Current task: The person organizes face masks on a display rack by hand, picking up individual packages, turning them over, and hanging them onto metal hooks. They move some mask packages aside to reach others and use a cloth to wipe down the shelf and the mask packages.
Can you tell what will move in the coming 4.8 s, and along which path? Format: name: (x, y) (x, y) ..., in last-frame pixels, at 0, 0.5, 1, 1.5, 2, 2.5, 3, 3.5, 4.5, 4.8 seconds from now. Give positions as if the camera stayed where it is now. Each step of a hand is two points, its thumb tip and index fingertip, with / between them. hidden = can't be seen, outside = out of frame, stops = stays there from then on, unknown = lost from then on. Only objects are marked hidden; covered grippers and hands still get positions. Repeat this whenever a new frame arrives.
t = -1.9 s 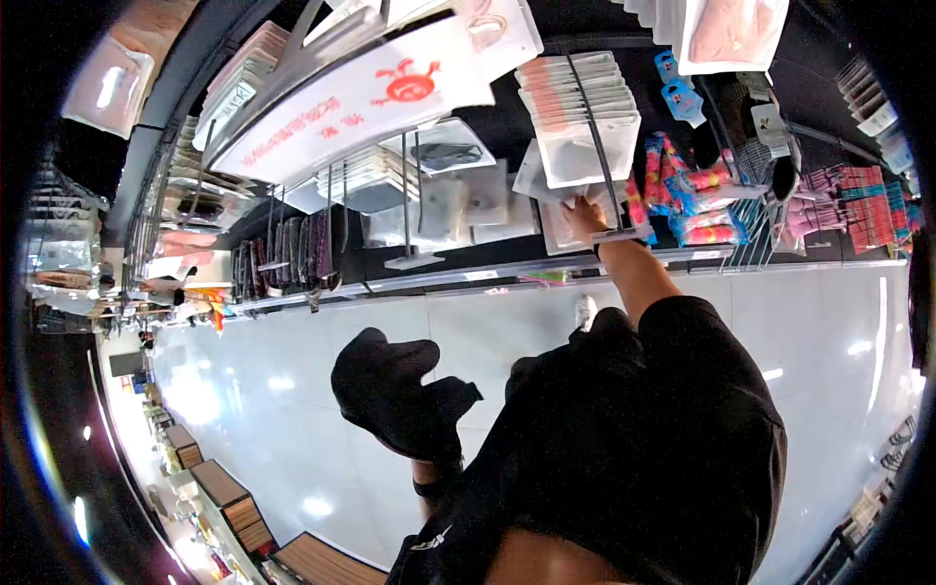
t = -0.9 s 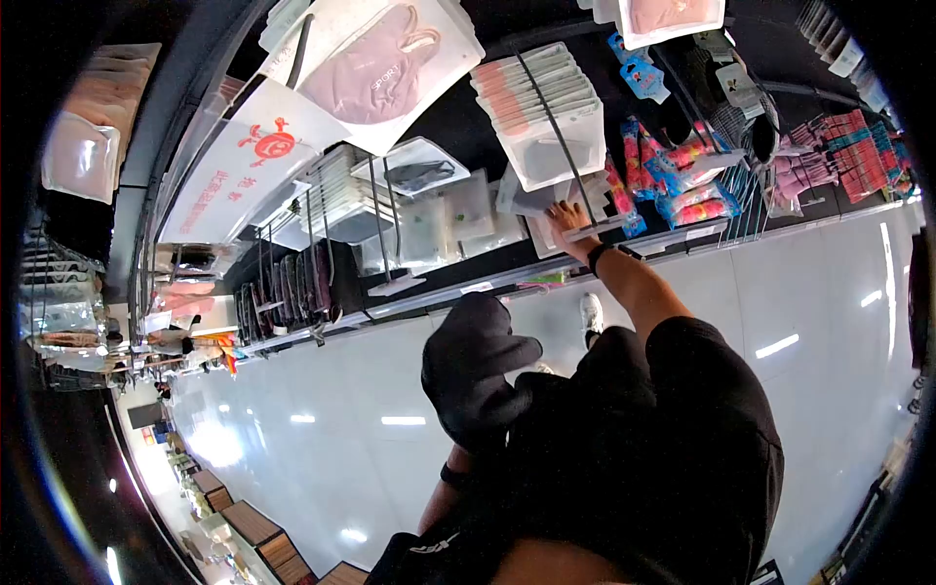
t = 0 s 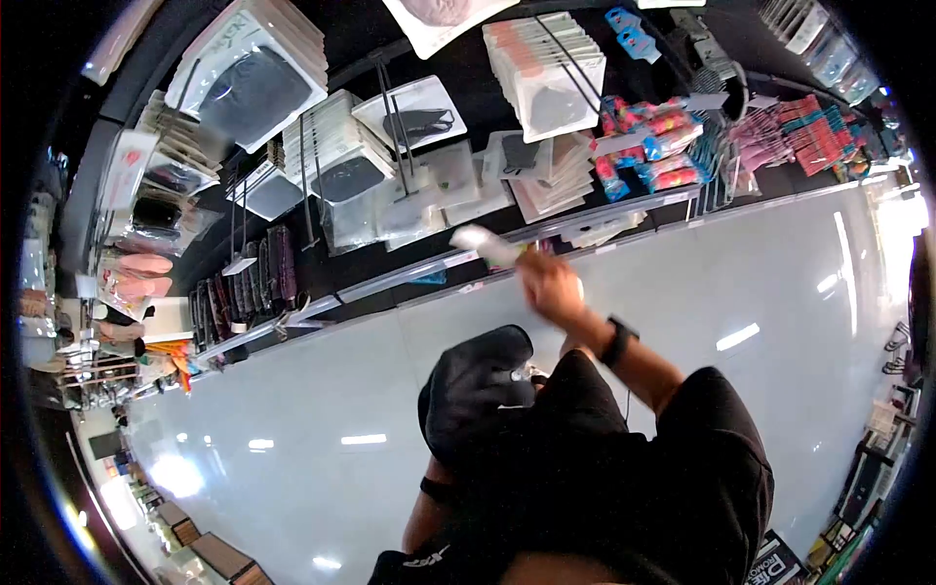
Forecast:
dark grey and purple cloth: (474, 389) (462, 394) (395, 383) (402, 417) (398, 443) (426, 451) (413, 427) (444, 395) (466, 363) (428, 379)
packaged plain grey mask: (488, 247) (474, 373) (462, 433) (402, 367) (356, 385) (389, 385) (404, 421) (511, 404) (578, 391) (610, 288)
left hand: (482, 388)/(497, 379) (445, 371)/(476, 362) (428, 390)/(431, 373) (463, 423)/(418, 403) (394, 417)/(368, 403) (482, 483)/(446, 440) (496, 443)/(423, 398) (493, 418)/(467, 379) (508, 368)/(482, 332) (449, 382)/(422, 356)
right hand: (531, 281)/(524, 267) (513, 375)/(506, 349) (468, 440)/(437, 390) (384, 365)/(359, 369) (397, 358)/(373, 323) (427, 441)/(395, 410) (457, 459)/(402, 416) (504, 398)/(457, 400) (560, 313)/(569, 317) (695, 213)/(691, 196)

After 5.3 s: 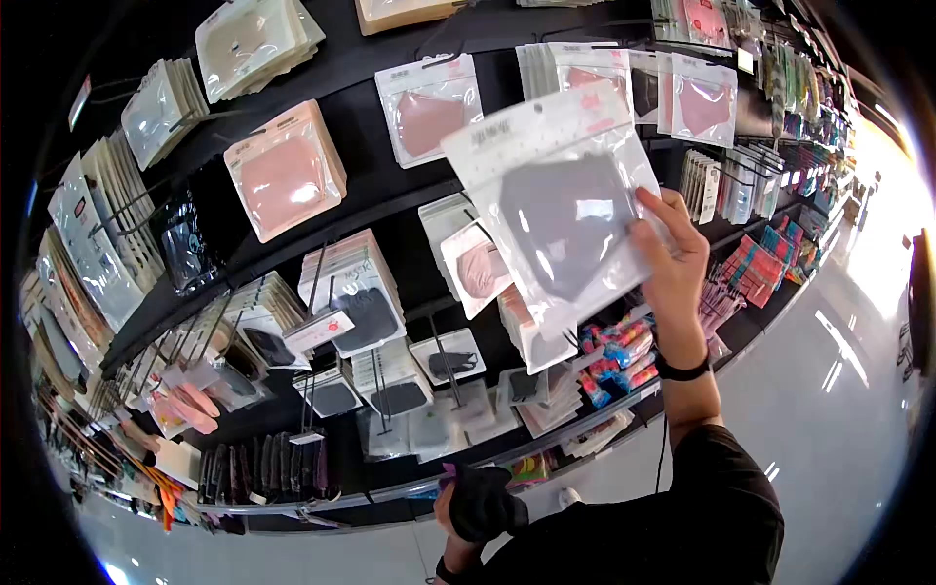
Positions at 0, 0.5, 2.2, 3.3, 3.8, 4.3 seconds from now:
dark grey and purple cloth: (484, 502) (488, 487) (494, 488) (504, 461) (501, 441) (515, 463)
packaged plain grey mask: (562, 209) (480, 120) hidden hidden hidden (435, 113)
packaged checked grey mask with black loops: (524, 386) (524, 386) (524, 386) hidden (521, 383) (510, 439)
left hand: (492, 489)/(492, 481) (496, 475)/(491, 469) (500, 474)/(485, 459) (520, 456)/(502, 449) (519, 439)/(508, 431) (515, 475)/(525, 463)
right hand: (637, 223)/(636, 195) (542, 132)/(553, 109) (587, 279)/(580, 278) (536, 410)/(537, 401) (539, 400)/(534, 397) (543, 465)/(535, 459)

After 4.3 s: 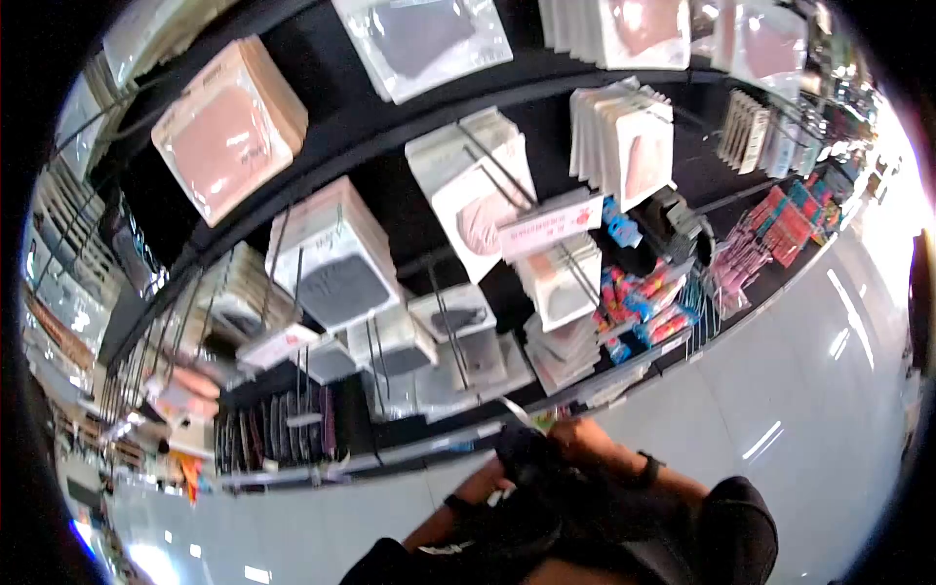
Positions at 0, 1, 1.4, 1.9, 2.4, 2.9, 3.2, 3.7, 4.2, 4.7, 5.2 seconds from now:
dark grey and purple cloth: (529, 456) (441, 495) (434, 477) (447, 421) (496, 415) (539, 411) (551, 432) (520, 444) (496, 449) (491, 445) (481, 452)
packaged checked grey mask with black loops: (524, 415) (463, 483) (471, 440) (491, 444) (516, 384) (605, 338) (663, 291) (551, 56) (460, 15) (476, 31) (402, 33)
left hand: (529, 473)/(540, 455) (458, 466)/(471, 438) (445, 466)/(444, 435) (494, 436)/(478, 408) (587, 398)/(588, 375) (530, 387)/(545, 374) (501, 418)/(531, 412) (514, 437)/(521, 426) (497, 448)/(500, 435) (508, 451)/(502, 432) (498, 458)/(484, 441)
right hand: (558, 443)/(551, 437) (456, 480)/(454, 433) (471, 462)/(505, 393) (523, 498)/(505, 447) (584, 422)/(550, 414) (661, 328)/(633, 323) (706, 245)/(696, 251) outside outside outside (448, 2)/outside

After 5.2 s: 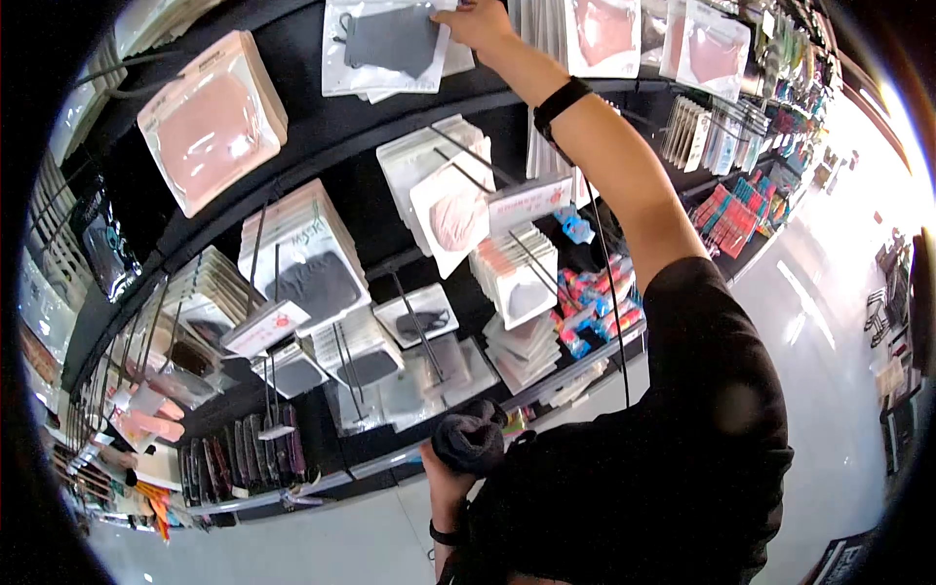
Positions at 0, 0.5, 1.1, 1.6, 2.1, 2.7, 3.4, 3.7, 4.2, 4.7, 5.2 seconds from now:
dark grey and purple cloth: (469, 437) (511, 414) (537, 406) (563, 400) (564, 405) (564, 412) (542, 460) (557, 456) (507, 489) (527, 546) (519, 523)
packaged pink mask: hidden (523, 350) (523, 350) (523, 350) (523, 350) (523, 350) (523, 350) (518, 351) (494, 456) (508, 487) (521, 480)
left hand: (487, 442)/(471, 426) (523, 419)/(514, 403) (544, 412)/(531, 388) (568, 391)/(565, 384) unknown
right hand: (433, 14)/(449, 3) (650, 104)/(643, 111) (671, 555)/(672, 551) (804, 415)/(804, 393) unknown

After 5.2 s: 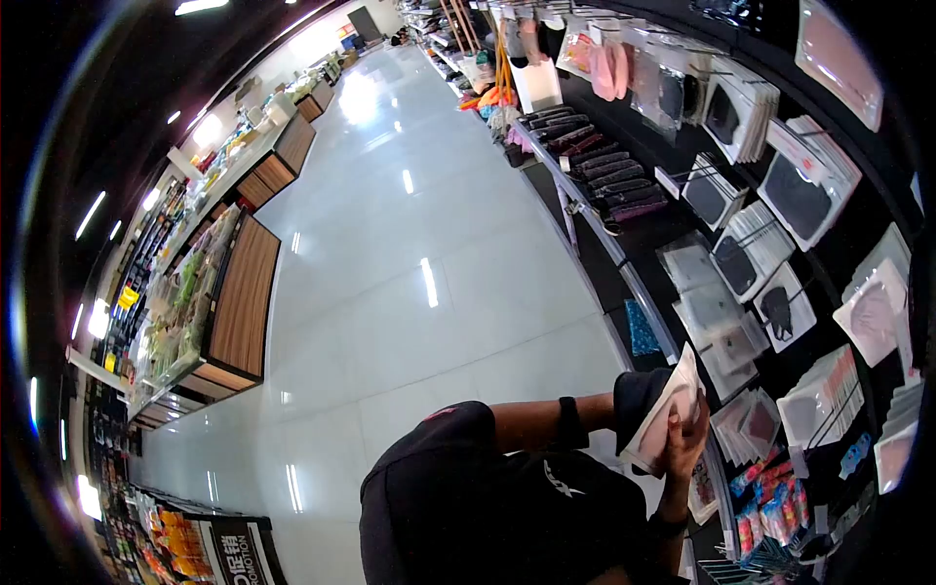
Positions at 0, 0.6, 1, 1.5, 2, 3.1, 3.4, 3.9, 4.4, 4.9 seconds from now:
dark grey and purple cloth: (639, 407) (664, 403) (669, 360) (656, 327) (680, 340) (739, 358) (718, 343) (707, 341) (722, 363) (712, 407)
packaged pink mask: (665, 414) (685, 421) (718, 369) (684, 305) (724, 355) hidden hidden hidden hidden hidden
left hand: (662, 425)/(679, 395) (694, 416)/(696, 396) (681, 386)/(684, 369) (689, 334)/(667, 313) (685, 348)/(690, 345) (737, 377)/(743, 372) (720, 358)/(723, 356) (706, 360)/(714, 356) (723, 377)/(724, 370) (717, 411)/(721, 409)
right hand: (671, 416)/(701, 390) (695, 411)/(724, 383) (713, 407)/(703, 403) (682, 312)/(663, 319) (750, 342)/(756, 335) unknown

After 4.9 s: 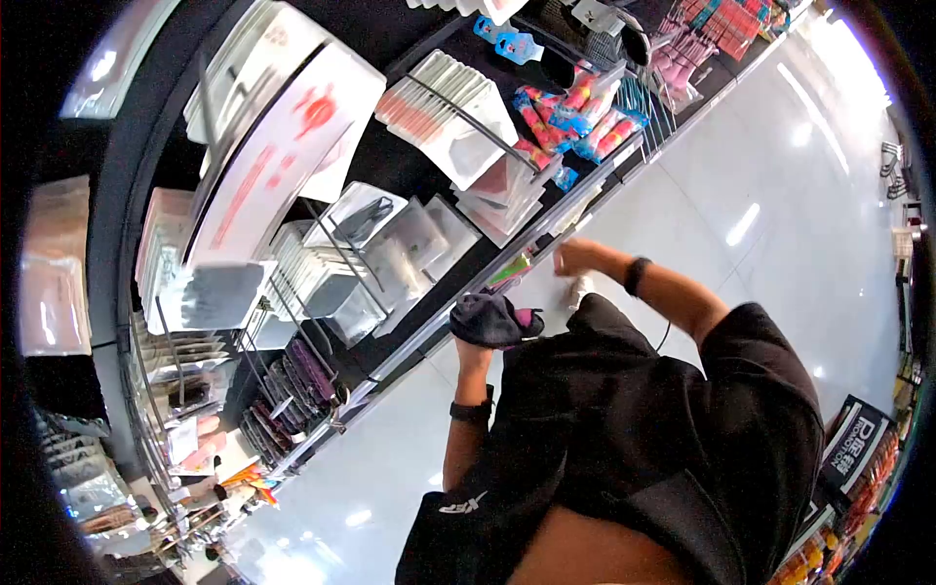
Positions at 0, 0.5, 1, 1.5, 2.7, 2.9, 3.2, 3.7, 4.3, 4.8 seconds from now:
dark grey and purple cloth: (493, 319) (490, 358) (536, 323) (551, 342) (585, 284) (579, 322) (561, 345) (555, 287) (463, 335) (428, 398)
packaged pink mask: (500, 193) (500, 193) (500, 193) (504, 196) (655, 235) (619, 301) (658, 299) (685, 249) (516, 353) (362, 579)
left hand: (495, 311)/(491, 302) (506, 335)/(497, 326) (559, 308)/(555, 297) (579, 321)/(576, 310) (632, 273)/(622, 231) (628, 289)/(622, 247) (602, 295)/(590, 255) (586, 250)/(553, 204) (544, 321)/(523, 279) (493, 390)/(472, 347)
right hand: (551, 272)/(562, 263) (500, 200)/(497, 169) (508, 197)/(502, 185) (500, 195)/(498, 191) (617, 213)/(620, 133) (572, 263)/(560, 181) (577, 292)/(560, 200) (640, 239)/(612, 206) (533, 351)/(490, 331) (481, 306)/(448, 231)

